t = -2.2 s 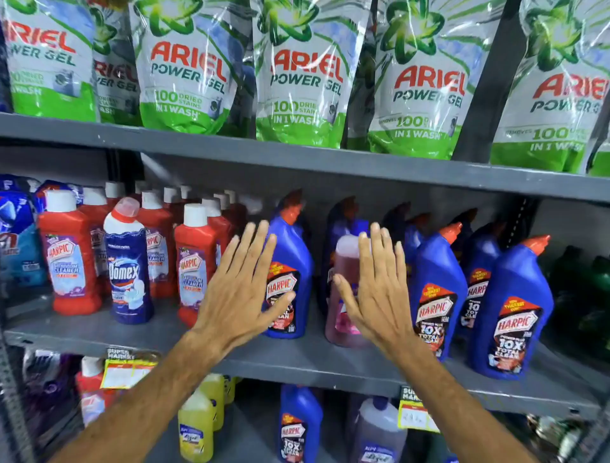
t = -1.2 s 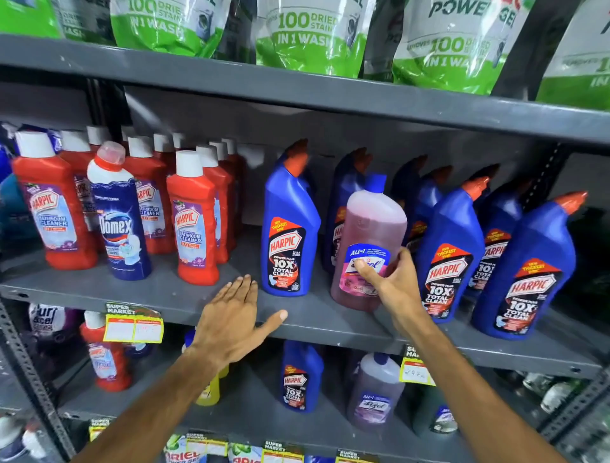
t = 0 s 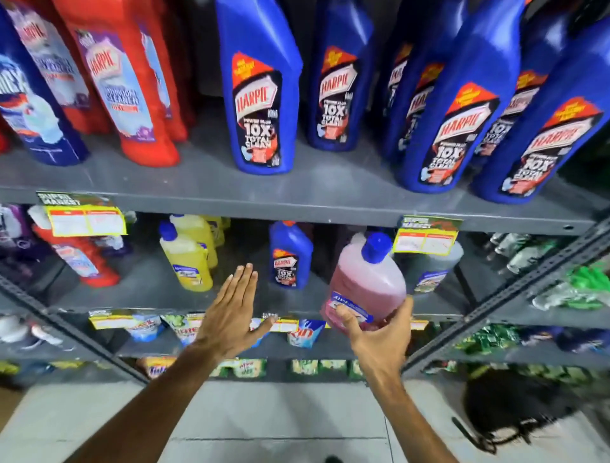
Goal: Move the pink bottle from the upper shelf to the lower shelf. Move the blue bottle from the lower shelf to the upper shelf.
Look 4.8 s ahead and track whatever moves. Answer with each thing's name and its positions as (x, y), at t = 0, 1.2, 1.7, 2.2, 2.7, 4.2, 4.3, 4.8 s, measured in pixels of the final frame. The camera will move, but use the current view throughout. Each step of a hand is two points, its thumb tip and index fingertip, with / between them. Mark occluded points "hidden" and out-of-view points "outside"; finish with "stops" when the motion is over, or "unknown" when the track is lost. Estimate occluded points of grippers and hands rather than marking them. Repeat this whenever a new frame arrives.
pink Lizol bottle with blue cap: (365, 286) (319, 263) (327, 265) stops
blue Harpic bottle with orange cap: (290, 254) (290, 254) (283, 253) (278, 261) (296, 245) (338, 100) (340, 100) (344, 102)
left hand: (272, 317)/(252, 275) (278, 312)/(256, 279) (279, 313)/(256, 276) (270, 320)/(244, 272) (266, 293)/(221, 215) (264, 207)/(218, 150) stops
right hand: (335, 309)/(380, 293) (296, 282)/(334, 271) (277, 247)/(291, 229) (271, 264)/(285, 249) (273, 238)/(307, 201) (327, 176)/(343, 139) (328, 175)/(345, 138) (332, 174)/(349, 136)

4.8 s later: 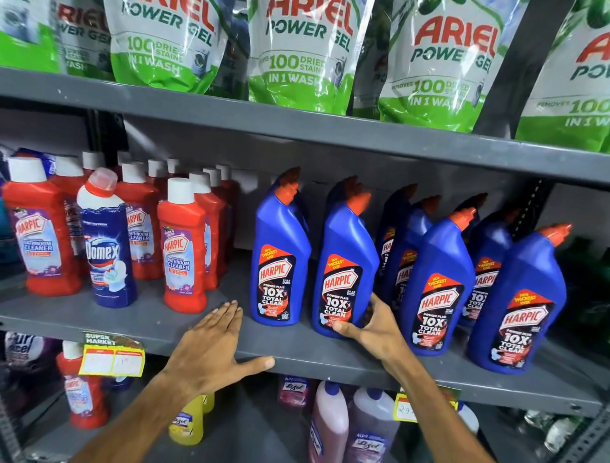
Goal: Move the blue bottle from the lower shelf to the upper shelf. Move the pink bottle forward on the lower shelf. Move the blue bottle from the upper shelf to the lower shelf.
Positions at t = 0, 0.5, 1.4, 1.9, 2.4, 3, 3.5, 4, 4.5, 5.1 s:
pink Lizol bottle with blue cap: (329, 425) (329, 425) (329, 425) (305, 416) (293, 408) (295, 407) (291, 400) stops
blue Harpic bottle with orange cap: (345, 266) (345, 265) (344, 285) stops
dark blue Domex bottle: (107, 242) (107, 242) (107, 242) (107, 242) (107, 242) (107, 242) (107, 242) (107, 242) (107, 242) (148, 244)
left hand: (271, 360)/(239, 300) (273, 357)/(238, 300) outside/(242, 437) outside/(244, 431) outside/(244, 432) outside/(245, 430) outside/(240, 430) outside/(150, 431) (38, 375)/outside (40, 339)/(16, 294)
right hand: (332, 330)/(348, 297) (331, 331)/(356, 292) outside/(340, 450) (292, 462)/(312, 441) (283, 460)/(300, 432) (288, 459)/(302, 431) (289, 458)/(316, 421) (195, 460)/(203, 434) (92, 286)/(134, 251) (90, 266)/(127, 249)

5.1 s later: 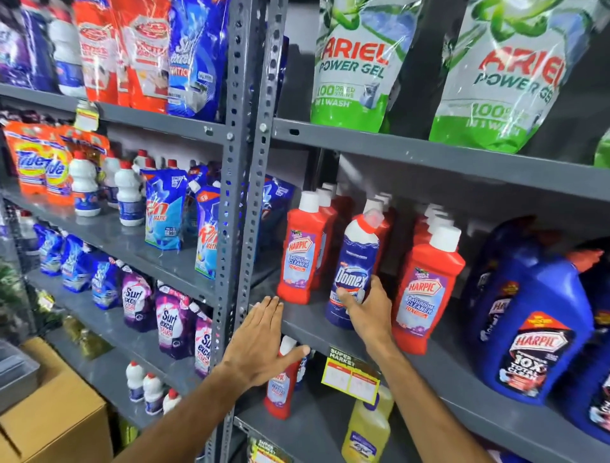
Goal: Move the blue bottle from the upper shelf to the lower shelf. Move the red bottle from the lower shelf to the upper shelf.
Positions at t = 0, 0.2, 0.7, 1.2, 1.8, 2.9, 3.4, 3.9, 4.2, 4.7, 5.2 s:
dark blue Domex bottle: (354, 269) (349, 273) (300, 310) (302, 402) (321, 394) stops
red Harpic bottle with white cap: (281, 382) (281, 382) (281, 382) (281, 382) (281, 382) (283, 374) (281, 410) (312, 324) (345, 271) stops
left hand: (307, 346)/(277, 298) (304, 353)/(276, 300) (271, 414)/(238, 347) (281, 462)/(251, 411) (288, 448)/(256, 402) (288, 448)/(256, 405) (278, 460)/(247, 395) (295, 387)/(267, 313) (310, 330)/(278, 280) (316, 322)/(276, 287) (315, 322)/(276, 291)
right hand: (338, 289)/(360, 277) (333, 295)/(354, 281) (281, 351)/(300, 324) (289, 436)/(304, 410) (308, 408)/(326, 402) (275, 384)/(291, 371) (274, 423)/(288, 403) (307, 341)/(321, 320) (340, 280)/(357, 260) (347, 270)/(362, 257) (334, 315)/(349, 296)

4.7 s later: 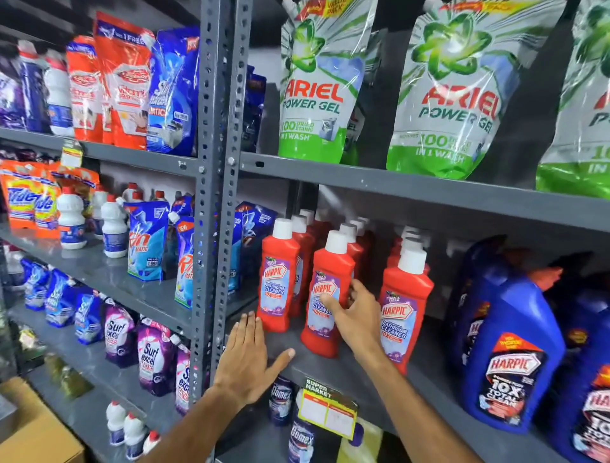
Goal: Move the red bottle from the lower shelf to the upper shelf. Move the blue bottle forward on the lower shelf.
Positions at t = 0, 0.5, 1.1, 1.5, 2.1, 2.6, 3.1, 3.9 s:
dark blue Domex bottle: (302, 439) (302, 439) (302, 439) (302, 439) (302, 439) (302, 416) (268, 402) (268, 403)
red Harpic bottle with white cap: (327, 295) (326, 293) (323, 291) (338, 312) stops
left hand: (289, 351)/(253, 315) (289, 351)/(254, 319) (289, 350)/(254, 317) (282, 386)/(253, 343) outside/(238, 445) outside/(235, 445) outside/(238, 441) outside/(236, 440)
right hand: (320, 296)/(336, 282) (311, 343)/(327, 322) (310, 341)/(326, 319) (316, 355)/(333, 330) outside/(306, 444) (292, 459)/(300, 440) (259, 446)/(271, 429) (259, 449)/(281, 423)

